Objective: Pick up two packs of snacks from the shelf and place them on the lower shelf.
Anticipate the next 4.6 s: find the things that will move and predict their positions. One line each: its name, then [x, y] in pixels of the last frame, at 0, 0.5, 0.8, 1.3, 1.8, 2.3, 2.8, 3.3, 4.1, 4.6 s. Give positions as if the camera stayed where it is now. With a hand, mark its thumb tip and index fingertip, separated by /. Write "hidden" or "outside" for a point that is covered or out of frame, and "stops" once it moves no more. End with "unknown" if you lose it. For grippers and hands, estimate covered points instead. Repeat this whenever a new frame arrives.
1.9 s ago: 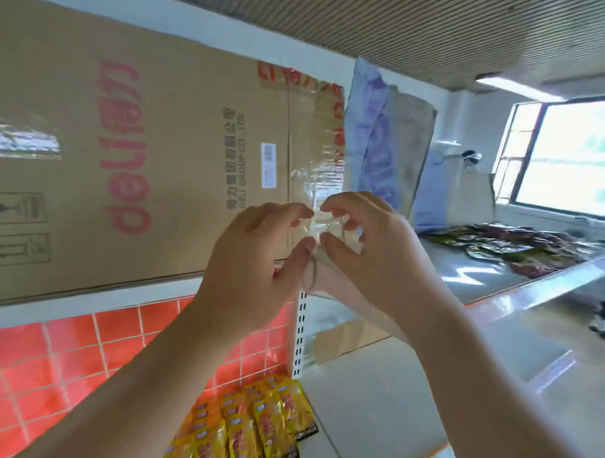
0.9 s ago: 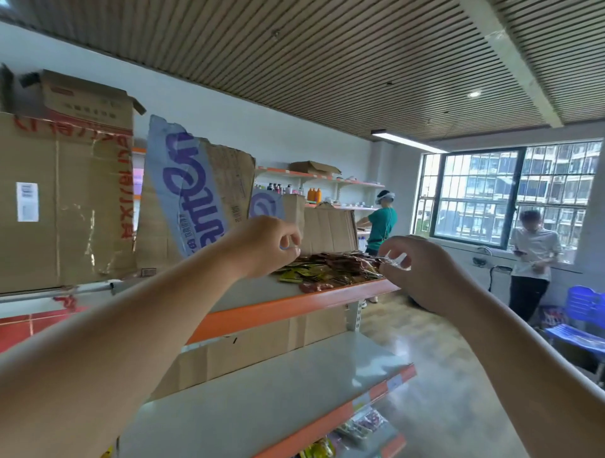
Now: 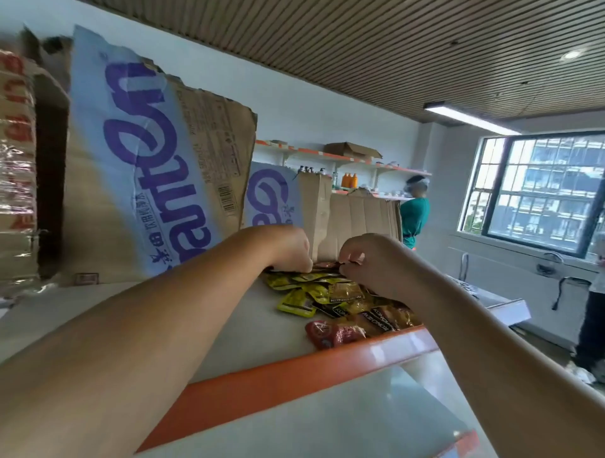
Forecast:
yellow snack pack: [297, 303] [292, 312] [284, 296] [262, 307] [260, 310] [289, 252] [273, 248] [189, 277] hidden hidden
yellow snack pack: hidden hidden hidden [309, 289] [299, 290] [306, 249] [300, 223] [265, 242] hidden hidden
left hand: [310, 264]/[303, 269] [317, 315]/[301, 294] [274, 301]/[273, 296] [246, 298]/[246, 299] [278, 317]/[272, 296] [285, 267]/[282, 248] [271, 271]/[260, 241] [185, 319]/[161, 263] unknown
right hand: [339, 266]/[337, 262] [301, 293]/[304, 282] [306, 274]/[306, 274] [316, 271]/[309, 272] [305, 308]/[306, 290] [311, 264]/[315, 249] [306, 251]/[305, 230] [269, 292]/[274, 254] unknown

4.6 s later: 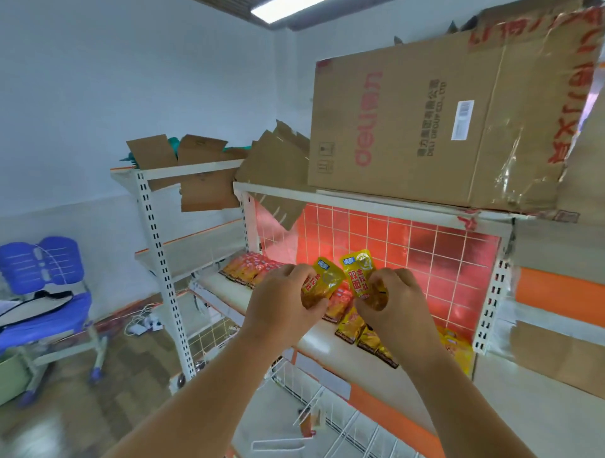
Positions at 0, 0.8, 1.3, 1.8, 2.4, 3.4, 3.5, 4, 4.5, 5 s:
yellow snack pack: [321, 281] [365, 305] [361, 329] [359, 331] [352, 324] [355, 322] [355, 321] hidden hidden hidden
yellow snack pack: [362, 276] [411, 313] [454, 357] stops
left hand: [328, 296]/[315, 271] [370, 317]/[363, 304] [358, 346]/[356, 331] [358, 345]/[356, 330] [357, 333]/[347, 322] [362, 330]/[351, 318] [361, 326]/[352, 317] [370, 311]/[367, 301] [466, 188]/[476, 169] outside
right hand: [357, 302]/[368, 287] [403, 324]/[413, 315] [442, 370]/[454, 367] [437, 363]/[454, 366] [448, 366]/[458, 367] [448, 365]/[459, 367] [449, 365]/[460, 367] [431, 334]/[444, 329] [496, 152]/[510, 144] unknown

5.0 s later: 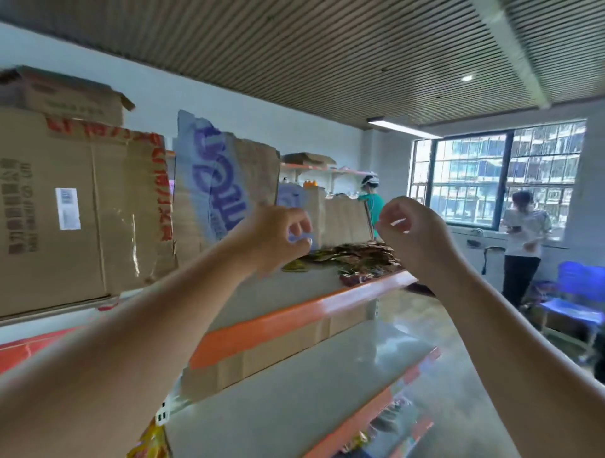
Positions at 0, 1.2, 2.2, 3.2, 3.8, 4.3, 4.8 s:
yellow snack pack: [296, 266] [296, 266] [290, 261] [280, 279] stops
yellow snack pack: hidden hidden hidden [331, 260] [318, 256] stops
left hand: [308, 242]/[309, 235] [317, 236]/[309, 236] [292, 253]/[295, 255] [297, 279]/[273, 270] [299, 279]/[273, 270] [297, 280]/[275, 271] [297, 280]/[280, 268]
right hand: [376, 224]/[380, 223] [356, 235]/[357, 234] [317, 259]/[306, 252] [318, 252]/[322, 262] [315, 261]/[320, 255] [318, 260]/[325, 258] [323, 265]/[321, 259]

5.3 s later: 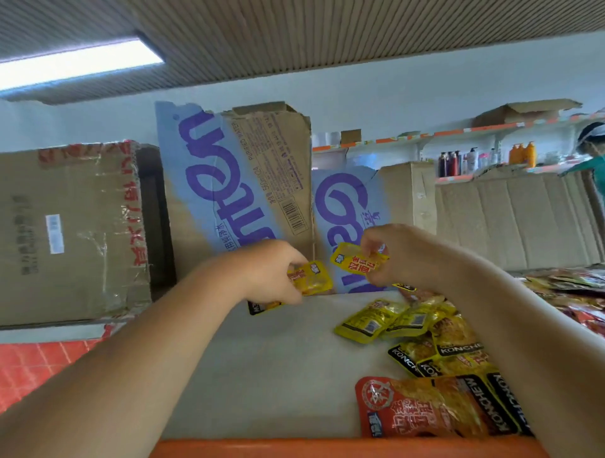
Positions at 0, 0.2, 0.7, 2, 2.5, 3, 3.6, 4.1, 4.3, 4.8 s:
yellow snack pack: [301, 281] [279, 255] [9, 288] outside outside outside outside outside outside outside
yellow snack pack: [359, 260] [354, 238] [102, 250] outside outside outside outside outside outside outside
left hand: [299, 300]/[298, 283] [270, 291]/[275, 244] [77, 325]/[70, 257] outside outside outside outside outside outside outside
right hand: [370, 278]/[364, 258] [353, 264]/[347, 242] [176, 281]/[178, 254] outside outside outside outside outside outside outside/[76, 455]

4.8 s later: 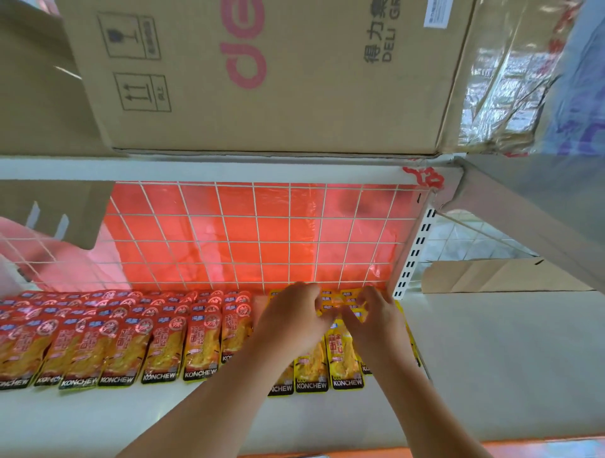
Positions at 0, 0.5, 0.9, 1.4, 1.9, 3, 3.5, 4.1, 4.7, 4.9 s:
left hand: [338, 308]/[313, 310] [542, 130]/[505, 150] outside unknown
right hand: [342, 307]/[354, 302] [545, 126]/[565, 119] outside unknown

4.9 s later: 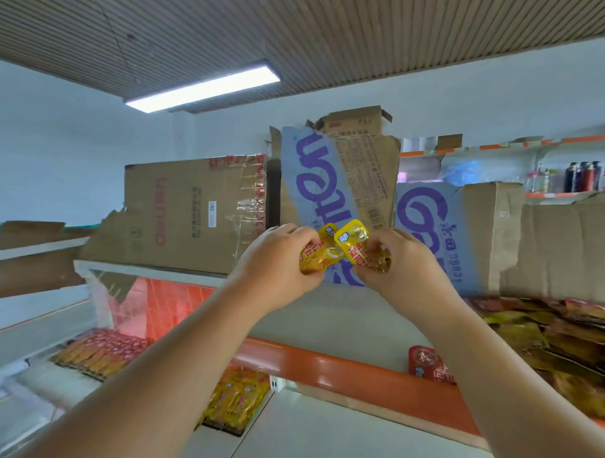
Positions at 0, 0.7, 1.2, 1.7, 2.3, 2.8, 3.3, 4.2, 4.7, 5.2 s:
yellow snack pack: [320, 253] [119, 291] [82, 319] [156, 344] [204, 366] [216, 390] [221, 395] [211, 397] [157, 363] [157, 363]
yellow snack pack: [358, 245] [165, 278] [118, 312] [183, 334] [225, 368] [238, 408] [243, 409] [242, 413] [189, 383] [189, 383]
left hand: [321, 273]/[317, 246] [134, 310]/[131, 282] [96, 336]/[93, 311] [168, 354]/[160, 340] [215, 377]/[208, 365] [227, 402]/[223, 383] [232, 406]/[227, 391] [230, 404]/[223, 389] [213, 339]/[212, 334] [182, 281]/[188, 281]
right hand: [357, 271]/[367, 255] [162, 305]/[172, 290] [109, 334]/[119, 318] [170, 348]/[185, 337] [215, 377]/[229, 371] [230, 409]/[245, 412] [233, 409]/[250, 410] [236, 410]/[248, 414] [214, 330]/[210, 334] [182, 277]/[178, 274]

